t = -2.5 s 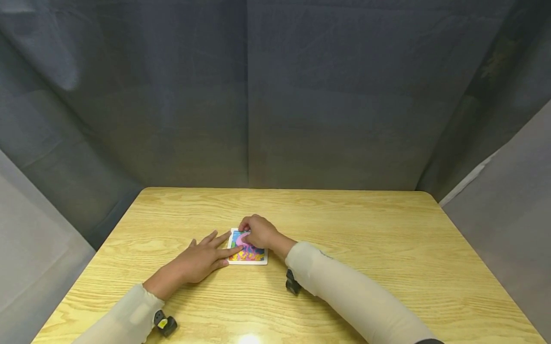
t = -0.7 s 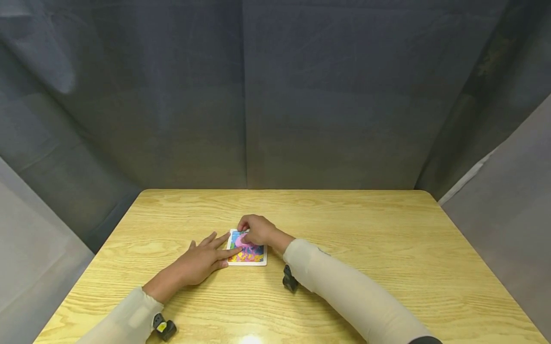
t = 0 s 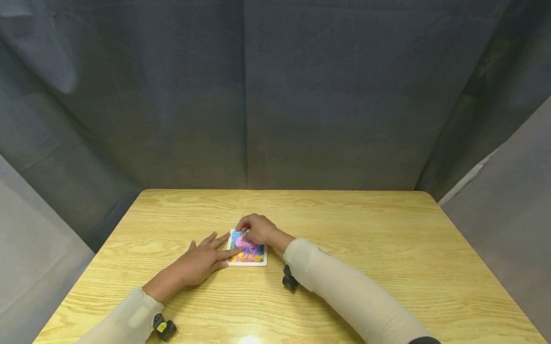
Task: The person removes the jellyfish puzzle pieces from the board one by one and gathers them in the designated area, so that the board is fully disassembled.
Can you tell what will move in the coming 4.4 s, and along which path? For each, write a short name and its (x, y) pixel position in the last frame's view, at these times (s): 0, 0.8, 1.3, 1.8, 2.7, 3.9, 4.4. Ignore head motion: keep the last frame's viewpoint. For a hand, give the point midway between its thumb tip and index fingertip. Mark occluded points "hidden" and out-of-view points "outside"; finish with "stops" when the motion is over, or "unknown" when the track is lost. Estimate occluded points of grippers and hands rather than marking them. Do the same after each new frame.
blue and pink corner puzzle piece: (236, 236) (236, 235) (236, 234) (239, 233) (255, 231) (278, 233) (278, 234)
right hand: (249, 234) (248, 231) (248, 229) (251, 228) (266, 225) (289, 228) (289, 229)

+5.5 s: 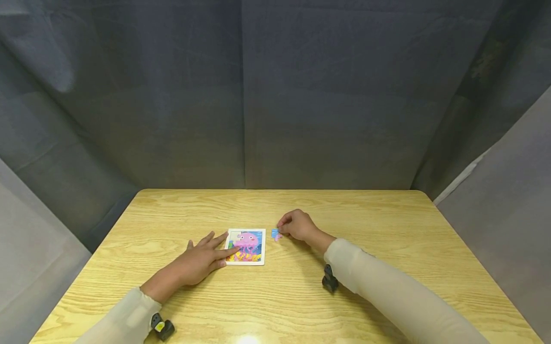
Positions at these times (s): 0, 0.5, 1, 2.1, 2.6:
right hand: (286, 228) (282, 227) (271, 227) (248, 234) (248, 238)

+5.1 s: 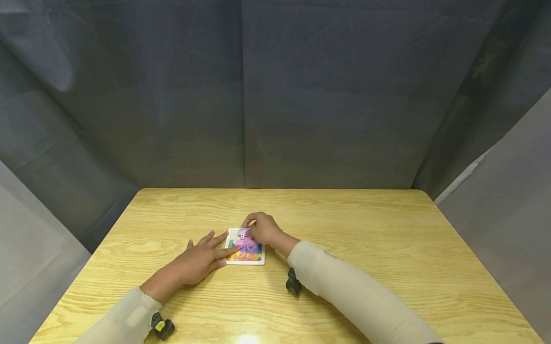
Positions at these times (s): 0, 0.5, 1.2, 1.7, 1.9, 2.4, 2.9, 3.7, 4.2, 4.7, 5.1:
pink puzzle piece with jellyfish eyes: (244, 233) (246, 231) (259, 229) (273, 228) (278, 230) (289, 231) (293, 232) stops
right hand: (254, 230) (256, 228) (269, 224) (281, 224) (287, 224) (297, 226) (301, 227) (300, 229) (301, 229) (300, 227) (294, 224)

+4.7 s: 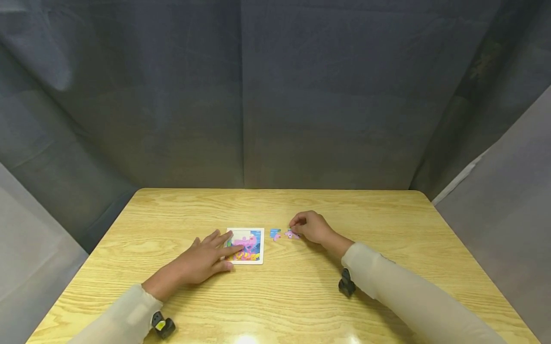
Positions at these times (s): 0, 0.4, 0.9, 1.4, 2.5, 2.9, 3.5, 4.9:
blue-topped corner puzzle piece with pink patch: (256, 235) (256, 235) (256, 235) (256, 235) (256, 235) (257, 235) (256, 233) (266, 231)
right hand: (299, 227) (292, 225) (276, 229) (265, 234) (260, 239) (260, 238) (260, 233) (273, 228)

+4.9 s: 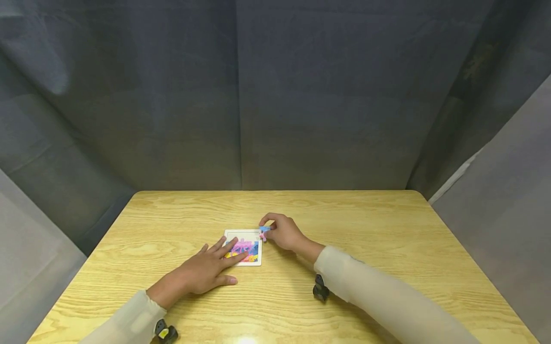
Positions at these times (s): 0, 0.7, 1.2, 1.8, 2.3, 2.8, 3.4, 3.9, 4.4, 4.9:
blue-topped corner puzzle piece with pink patch: (264, 232) (280, 232) (293, 231) (307, 231) (308, 233) (307, 234) (308, 234) (308, 233) (308, 234) hidden
right hand: (271, 229) (287, 227) (299, 227) (313, 227) (314, 229) (314, 230) (314, 230) (314, 229) (312, 228) (301, 227)

